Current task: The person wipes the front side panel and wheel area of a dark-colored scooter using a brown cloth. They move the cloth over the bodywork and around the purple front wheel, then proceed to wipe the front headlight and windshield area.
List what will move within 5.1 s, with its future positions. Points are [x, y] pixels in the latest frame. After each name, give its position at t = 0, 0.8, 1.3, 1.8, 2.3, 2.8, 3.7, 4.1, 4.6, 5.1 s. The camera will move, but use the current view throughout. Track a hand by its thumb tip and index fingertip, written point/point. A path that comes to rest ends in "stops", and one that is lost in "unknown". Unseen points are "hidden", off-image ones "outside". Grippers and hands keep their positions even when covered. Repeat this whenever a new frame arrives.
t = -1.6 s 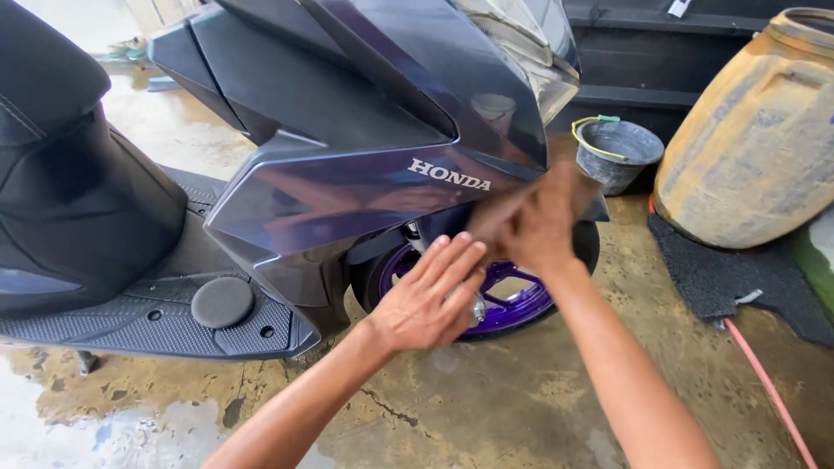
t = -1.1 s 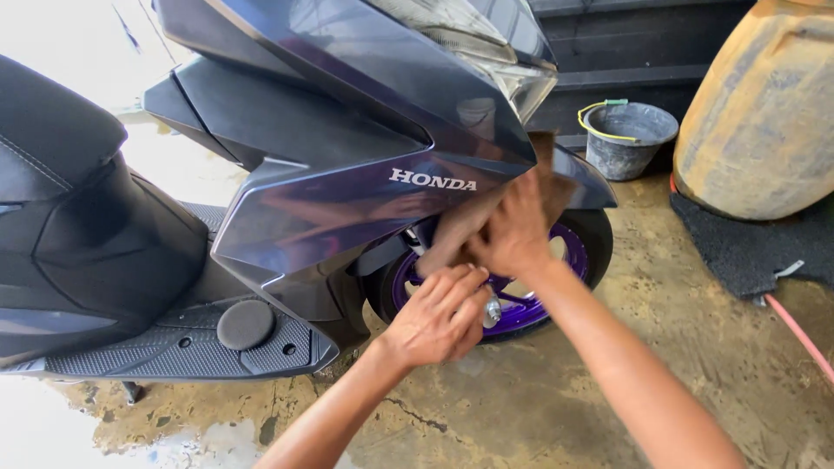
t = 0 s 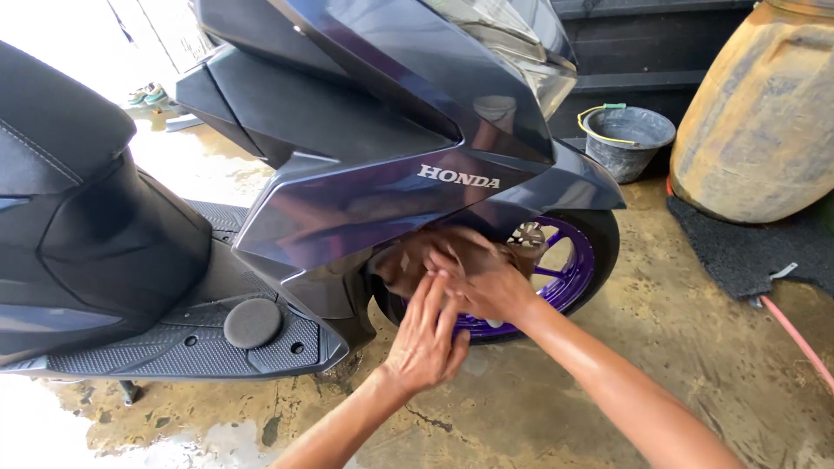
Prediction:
brown wiping cloth: [437, 258] [468, 235] [488, 226] [477, 244] [329, 348] [287, 415] [484, 315] [493, 311] [514, 295] [521, 294]
round dark gray foam pad: [253, 323] [253, 323] [253, 323] [253, 323] [229, 341] [250, 343] [418, 200] [431, 216] [408, 59] [448, 90]
left hand: [464, 327]/[459, 288] [475, 294]/[460, 245] [461, 316]/[462, 282] [311, 354]/[299, 342] [262, 352]/[247, 331] [240, 337]/[243, 339] [421, 237]/[470, 201] [418, 248]/[463, 213] [447, 122]/[455, 76] [442, 133]/[473, 73]
right hand: [441, 282]/[425, 262] [466, 253]/[469, 227] [450, 272]/[477, 217] [423, 271]/[470, 215] [346, 355]/[328, 345] [278, 395]/[268, 384] [481, 299]/[471, 298] [498, 297]/[483, 297] [525, 290]/[516, 298] [533, 285]/[527, 293]

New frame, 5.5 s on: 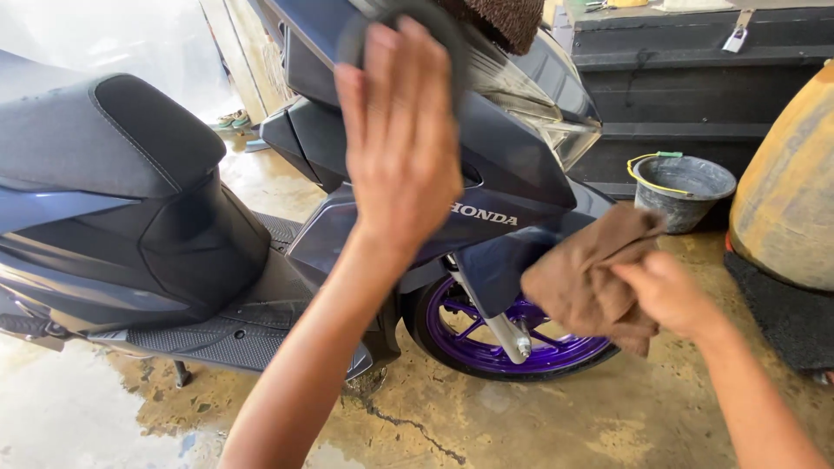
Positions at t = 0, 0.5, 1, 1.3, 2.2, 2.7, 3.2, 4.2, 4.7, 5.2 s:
brown wiping cloth: [593, 276] [523, 219] [301, 46] [400, 81] [250, 284] [494, 203] [489, 223] [486, 274] [413, 289] [418, 280]
round dark gray foam pad: [401, 59] [496, 328] [468, 345] [463, 357] [433, 325] [417, 308] [400, 294] [406, 309] [381, 308] [379, 297]
left hand: [442, 115]/[432, 50] [492, 339]/[507, 317] [466, 366]/[479, 332] [463, 377]/[476, 344] [448, 395]/[462, 371] [421, 337]/[432, 304] [422, 298]/[422, 282] [417, 333]/[419, 305] [381, 324]/[399, 308] [367, 313]/[377, 290]
right hand: [615, 267]/[595, 272] [490, 249]/[501, 201] [265, 58]/outside [383, 125]/[362, 55] [218, 269]/[210, 281] [463, 201]/[514, 146] [442, 260]/[455, 229] [424, 287]/[430, 269] [424, 268]/[423, 260] [418, 291]/[410, 274]

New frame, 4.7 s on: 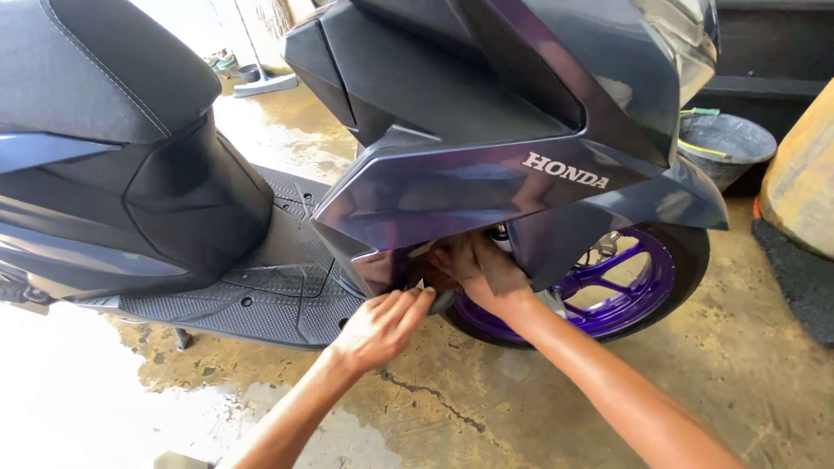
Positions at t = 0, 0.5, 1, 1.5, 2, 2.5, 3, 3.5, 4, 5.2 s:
brown wiping cloth: [443, 264] [449, 254] [441, 254] [465, 252] [640, 229] [621, 224] [609, 221] [636, 223] [650, 214] [635, 219]
round dark gray foam pad: [424, 294] [429, 285] [433, 292] [433, 287] [472, 277] [482, 245] [507, 264] [513, 253] [526, 248] [524, 253]
left hand: [416, 309]/[436, 290] [404, 299]/[417, 272] [414, 301]/[423, 276] [416, 298]/[421, 273] [458, 278]/[451, 257] [500, 261]/[473, 230] [513, 284]/[509, 246] [515, 277]/[525, 245] [521, 267]/[532, 235] [539, 272]/[515, 229]
right hand: [457, 242]/[455, 231] [450, 268]/[439, 247] [442, 262]/[440, 244] [506, 264]/[481, 232] [622, 236]/[641, 194] [559, 229]/[576, 192] [554, 227]/[567, 186] [548, 218]/[577, 183] [604, 204]/[637, 164] [627, 194]/[658, 168]

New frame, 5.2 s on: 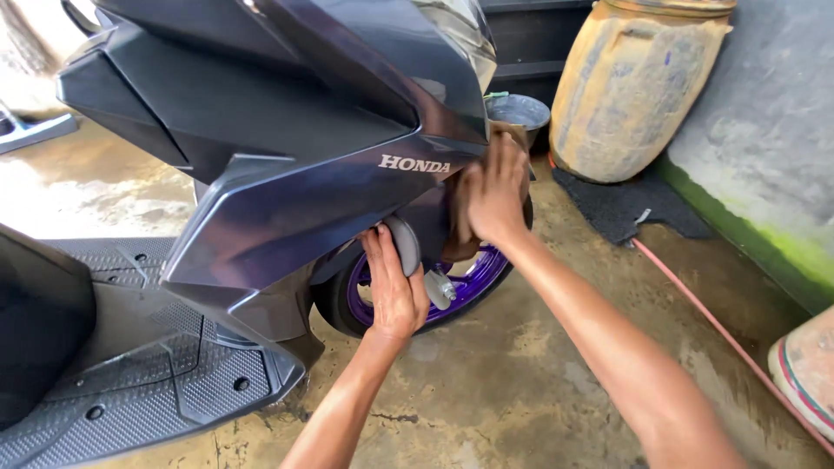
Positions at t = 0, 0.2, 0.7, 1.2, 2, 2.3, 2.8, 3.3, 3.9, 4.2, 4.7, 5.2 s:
brown wiping cloth: [480, 189] [464, 200] [506, 166] [498, 147] [445, 218] [464, 205] [501, 176] [509, 159] [510, 158] [479, 172] [519, 125] [404, 168]
round dark gray foam pad: [400, 246] [395, 242] [415, 226] [412, 219] [387, 245] [387, 254] [427, 236] [434, 236] [423, 234] [465, 232] [444, 226] [301, 240]
left hand: [419, 259]/[385, 227] [414, 258]/[380, 226] [435, 239]/[391, 209] [434, 231]/[386, 204] [411, 249]/[358, 224] [410, 258]/[360, 233] [444, 240]/[400, 215] [452, 250]/[426, 216] [435, 251]/[415, 216] [457, 256]/[476, 221] [443, 250]/[461, 210] [330, 264]/[331, 213]
right hand: [467, 170]/[483, 143] [416, 243]/[412, 205] [463, 210]/[454, 165] [478, 138]/[481, 113] [402, 254]/[392, 221] [422, 245]/[401, 215] [476, 171]/[480, 146] [517, 151]/[518, 131] [508, 169]/[499, 151] [443, 196]/[453, 151] [523, 142]/[519, 108] [386, 241]/[357, 192]

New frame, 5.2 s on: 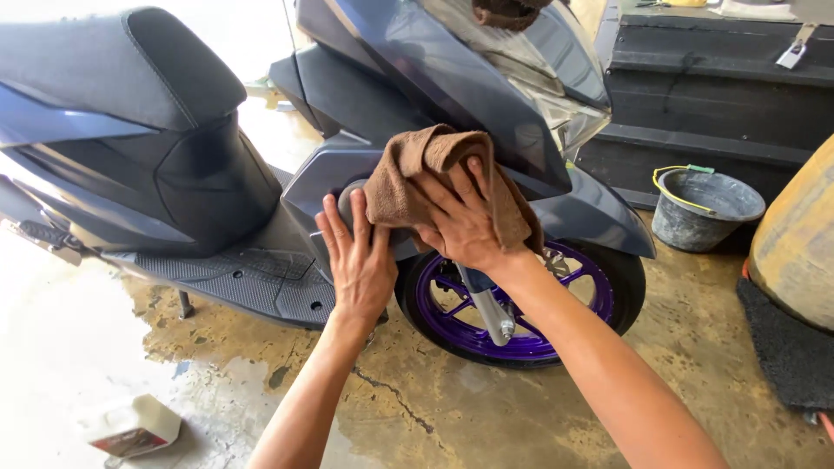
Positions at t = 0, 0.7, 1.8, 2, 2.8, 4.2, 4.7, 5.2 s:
brown wiping cloth: [450, 185] [388, 216] [396, 205] [374, 202] [476, 173] [491, 173] [480, 114] [402, 41]
round dark gray foam pad: [361, 208] [306, 295] [330, 316] stops
left hand: [381, 237]/[391, 199] [300, 333]/[298, 287] [413, 265]/[382, 215] [407, 226]/[375, 187] [498, 193]/[529, 158] [502, 180]/[515, 148] [511, 116]/[524, 62] [457, 42]/outside
right hand: [411, 231]/[411, 191] [361, 254]/[346, 213] [385, 237]/[360, 202] [426, 252]/[400, 212] [582, 208]/[599, 170] [535, 231]/[560, 183] [534, 236]/[560, 191] [536, 231]/[563, 184]

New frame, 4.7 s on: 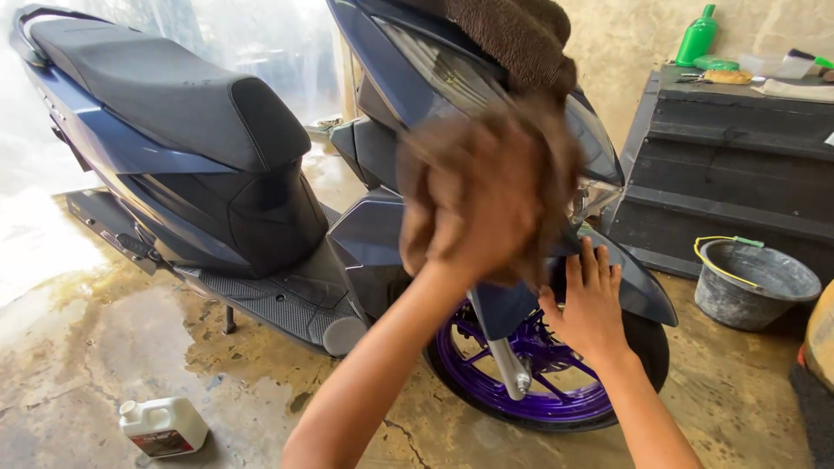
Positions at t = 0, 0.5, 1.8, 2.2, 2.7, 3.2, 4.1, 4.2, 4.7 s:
brown wiping cloth: [489, 189] [426, 133] [574, 228] [393, 269] [549, 248] [370, 285] [382, 319] [397, 290] [472, 265]
left hand: [517, 192]/[526, 151] [472, 134]/[436, 81] [609, 239]/[619, 225] [409, 291]/[428, 278] [610, 242]/[629, 211] [399, 297]/[391, 282] [401, 328]/[400, 316] [446, 297]/[453, 280] [487, 292]/[487, 277]

